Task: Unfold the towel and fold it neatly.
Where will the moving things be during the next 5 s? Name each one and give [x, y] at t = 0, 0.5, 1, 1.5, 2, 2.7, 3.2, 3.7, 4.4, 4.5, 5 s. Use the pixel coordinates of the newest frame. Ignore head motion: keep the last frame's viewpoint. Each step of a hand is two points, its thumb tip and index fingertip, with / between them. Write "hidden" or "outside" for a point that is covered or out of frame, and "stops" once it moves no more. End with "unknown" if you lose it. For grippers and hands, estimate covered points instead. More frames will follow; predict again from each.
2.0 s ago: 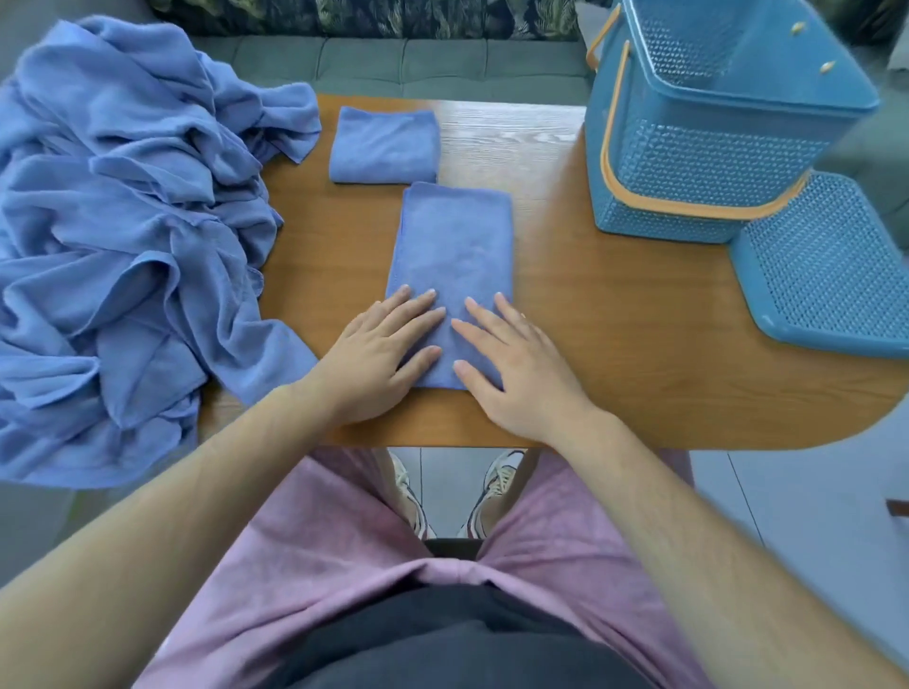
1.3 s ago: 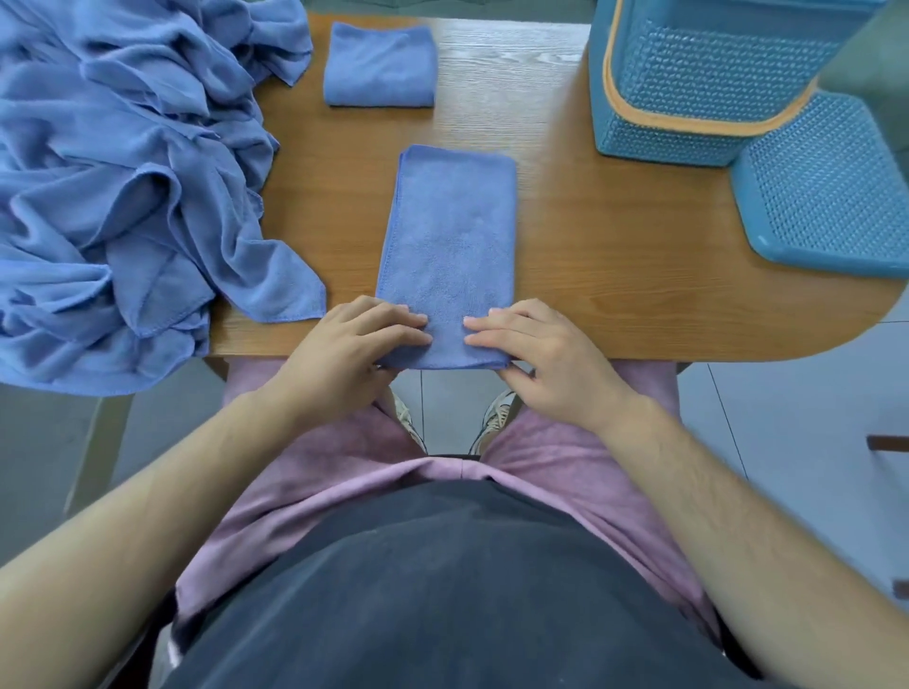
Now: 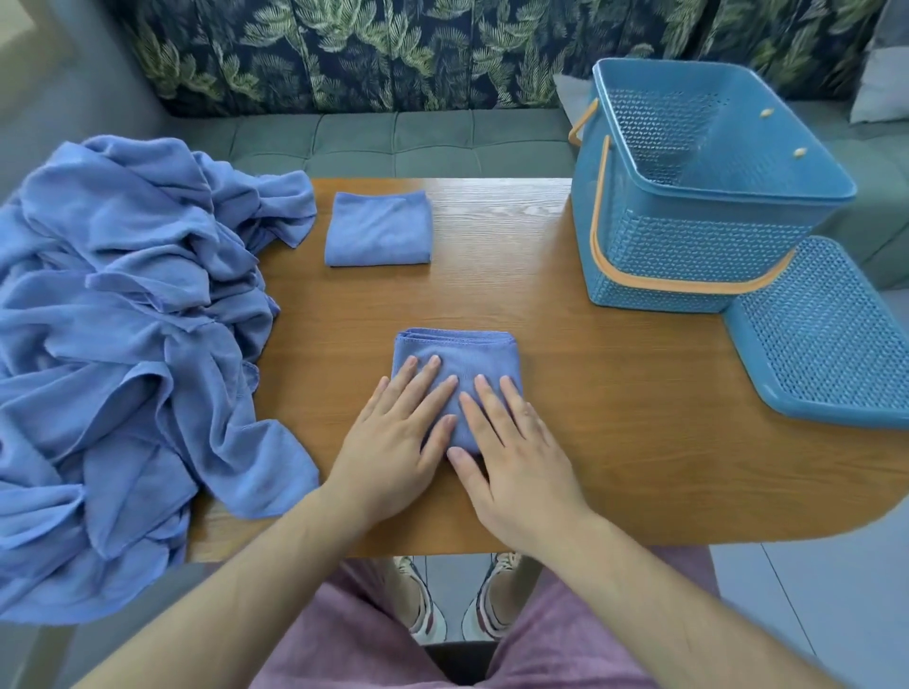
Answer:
blue towel: [457, 384] [491, 289] [506, 233] stops
blue towel with Yoga Fitness logo: hidden hidden hidden hidden hidden [104, 245] [166, 269] [249, 343] [333, 375] [359, 384] [453, 379]
left hand: [447, 418]/[450, 375] [487, 316]/[482, 294] [490, 279]/[493, 253] [475, 291]/[476, 263] [170, 343]/[179, 303] [132, 319]/[129, 251] [227, 357]/[256, 364] [234, 333]/[258, 302] [313, 393]/[332, 380] [328, 365]/[323, 360] [445, 371]/[431, 388]
right hand: [458, 449]/[471, 395] [497, 333]/[501, 296] [510, 284]/[508, 273] [492, 294]/[487, 271] [215, 342]/[207, 304] [201, 317]/[200, 327] [245, 297]/[246, 291] [317, 366]/[324, 380] [365, 347]/[382, 359] [404, 338]/[405, 343] [551, 333]/[552, 355]

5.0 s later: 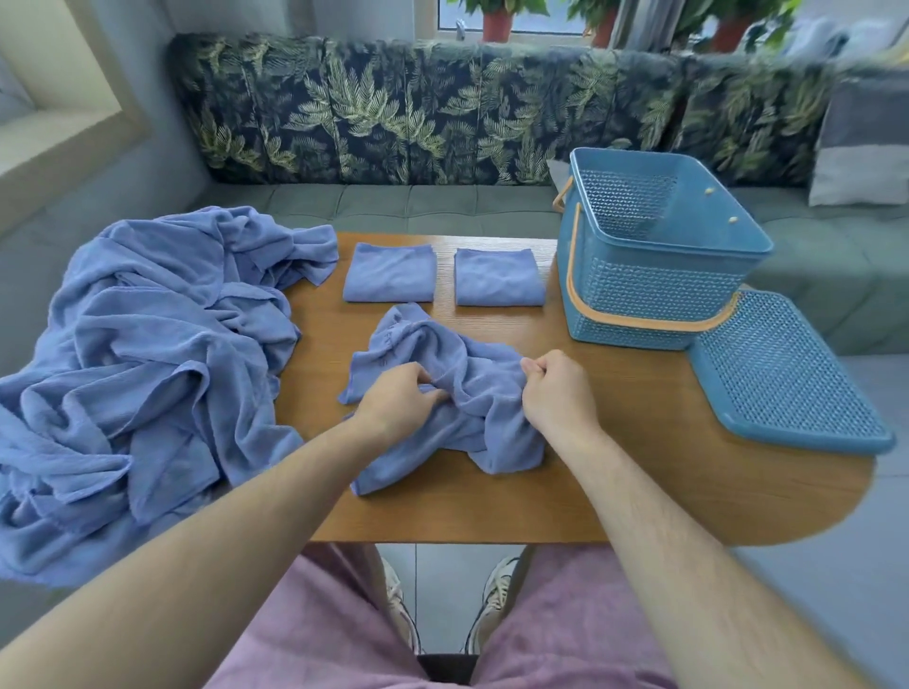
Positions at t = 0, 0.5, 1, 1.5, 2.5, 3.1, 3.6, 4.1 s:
blue towel with Yoga Fitness logo: [447, 393] [441, 417] [443, 412] [422, 412] [403, 256] [438, 335] [444, 180] [444, 361]
left hand: [441, 386]/[428, 400] [420, 403]/[412, 416] [460, 352]/[479, 355] [446, 332]/[441, 342] [195, 71]/[217, 56] [270, 142]/[277, 120] [270, 101]/[268, 104] [353, 411]/[346, 410]
right hand: [533, 356]/[533, 375] [509, 370]/[522, 398] [480, 368]/[486, 355] [475, 328]/[467, 326] [618, 65]/[613, 52] [602, 141]/[595, 138] [619, 101]/[612, 106] [547, 416]/[555, 410]

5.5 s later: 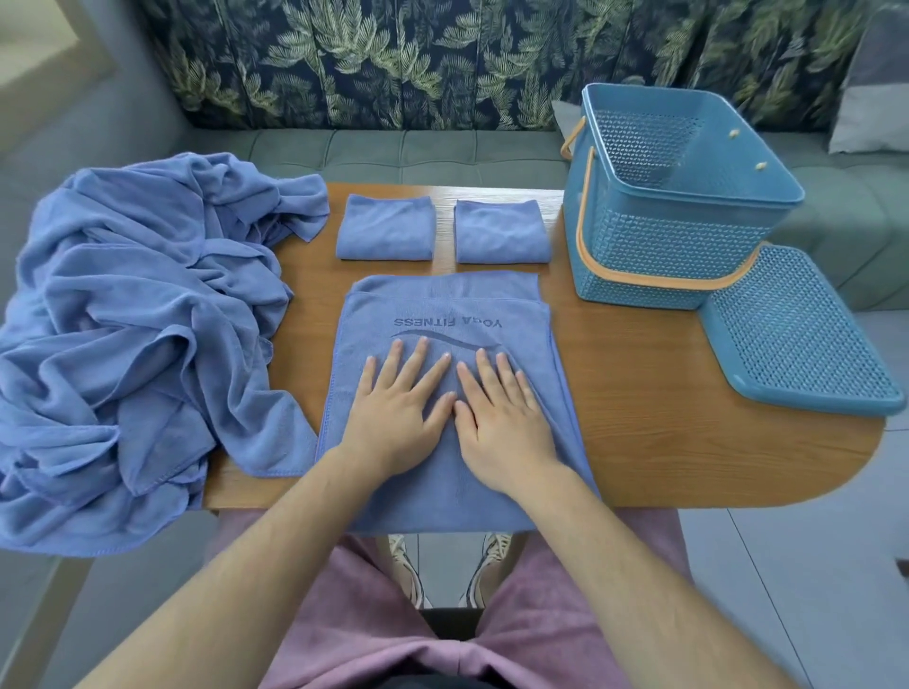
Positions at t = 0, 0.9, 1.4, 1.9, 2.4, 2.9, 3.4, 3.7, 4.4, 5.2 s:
blue towel with Yoga Fitness logo: [452, 398] [451, 427] [451, 431] [452, 421] [450, 420] [431, 249] [440, 278] [433, 308] [440, 295] [448, 388]
left hand: [448, 395]/[444, 354] [369, 327]/[362, 318] [365, 319]/[359, 316] [362, 315]/[359, 314] [350, 296]/[335, 299] [272, 90]/[201, 77] [193, 47]/[140, 64] [249, 84]/[232, 98] [297, 314]/[295, 322] [336, 321]/[332, 331]
right hand: [464, 403]/[466, 360] [537, 331]/[535, 314] [533, 323]/[531, 316] [541, 316]/[537, 315] [557, 306]/[554, 306] [625, 99]/[631, 75] [719, 21]/[711, 40] [629, 103]/[627, 111] [586, 317]/[574, 309] [560, 328]/[556, 334]

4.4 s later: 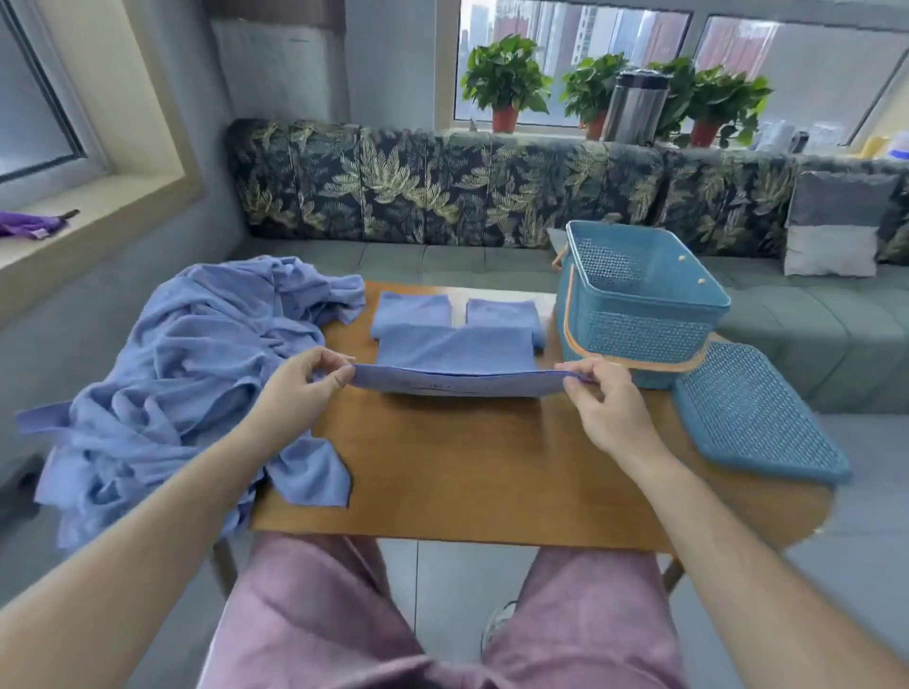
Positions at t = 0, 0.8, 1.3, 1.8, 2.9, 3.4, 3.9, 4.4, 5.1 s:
blue towel with Yoga Fitness logo: [457, 361] [458, 442] [455, 438] [456, 439] [460, 428] [460, 440] [464, 461] [465, 437] [469, 442]
left hand: [349, 370]/[347, 375] [371, 382]/[366, 391] [381, 388]/[373, 382] [442, 419]/[439, 395] [465, 460]/[463, 429] [451, 555]/[457, 477] [414, 508]/[434, 473] [431, 397]/[436, 390] [452, 451]/[435, 428]
right hand: [568, 383]/[560, 376] [551, 396]/[547, 401] [537, 394]/[543, 387] [482, 417]/[494, 393] [475, 461]/[473, 427] [467, 552]/[473, 477] [516, 522]/[513, 474] [513, 423]/[499, 415] [491, 458]/[509, 438]

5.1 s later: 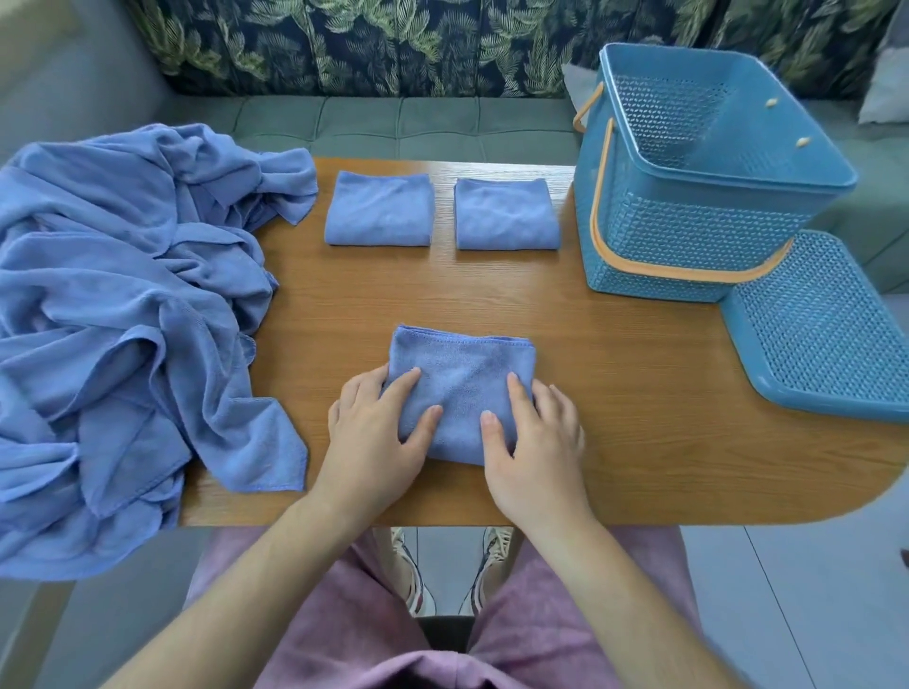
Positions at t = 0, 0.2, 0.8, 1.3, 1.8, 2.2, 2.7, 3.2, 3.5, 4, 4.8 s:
blue towel with Yoga Fitness logo: [460, 393] [460, 389] [381, 182] [382, 191] stops
blue towel: hidden hidden hidden hidden hidden [193, 346] [161, 321] [316, 314] [423, 340] [468, 360] [466, 329]
left hand: [437, 411]/[416, 373] [422, 403]/[416, 362] [333, 194]/[339, 149] [378, 201]/[372, 184] [294, 221]/[298, 192] [118, 306]/[111, 278] [52, 276]/[68, 283] [243, 252]/[255, 249] [396, 266]/[384, 234] [519, 361]/[503, 351] [456, 212]/[444, 226]
right hand: [489, 416]/[512, 381] [495, 410]/[511, 361] [420, 197]/[434, 157] [387, 206]/[399, 192] [309, 215]/[312, 189] [133, 313]/[147, 291] [174, 275]/[170, 251] [359, 251]/[376, 238] [501, 283]/[509, 298] [538, 373]/[538, 372] [551, 261]/[550, 261]

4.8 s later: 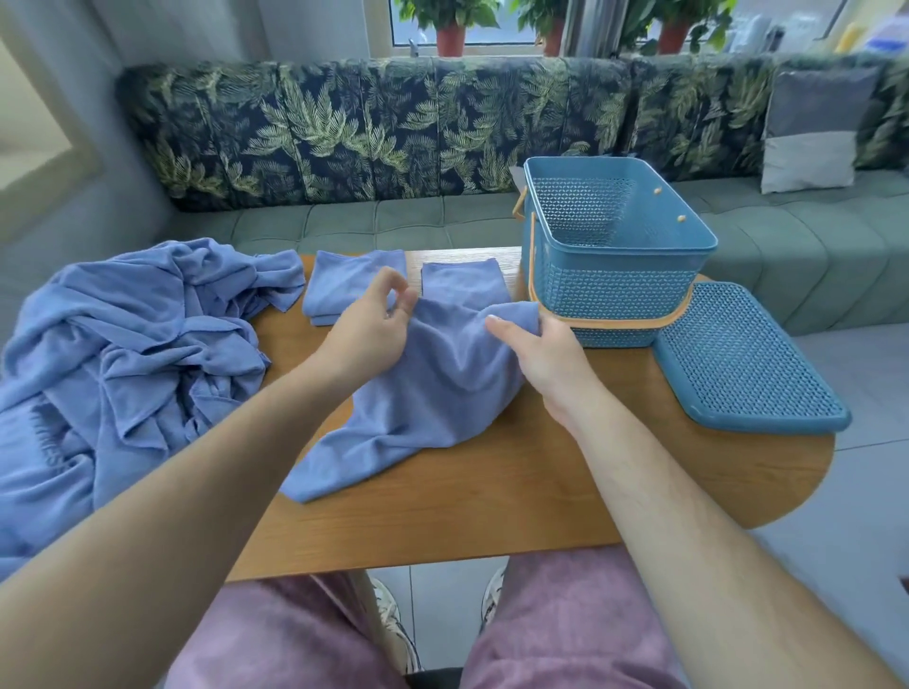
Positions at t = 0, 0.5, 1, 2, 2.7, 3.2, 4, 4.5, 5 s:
blue towel: [429, 381] [449, 424] [412, 394] [366, 275] [380, 219] [404, 378] [413, 381] [414, 452] [422, 476]
left hand: [412, 290]/[404, 301] [377, 414]/[370, 422] [322, 323]/[309, 324] [156, 160]/[135, 131] [187, 114]/[186, 116] [311, 436]/[304, 436] [407, 413]/[397, 379] [414, 446]/[405, 411] [349, 402]/[346, 395]
right hand: [491, 321]/[491, 321] [547, 442]/[531, 438] [565, 327]/[567, 345] [535, 138]/[537, 133] [531, 107]/[527, 104] [504, 424]/[505, 422] [435, 410]/[441, 374] [432, 440]/[435, 407] [479, 386]/[479, 374]

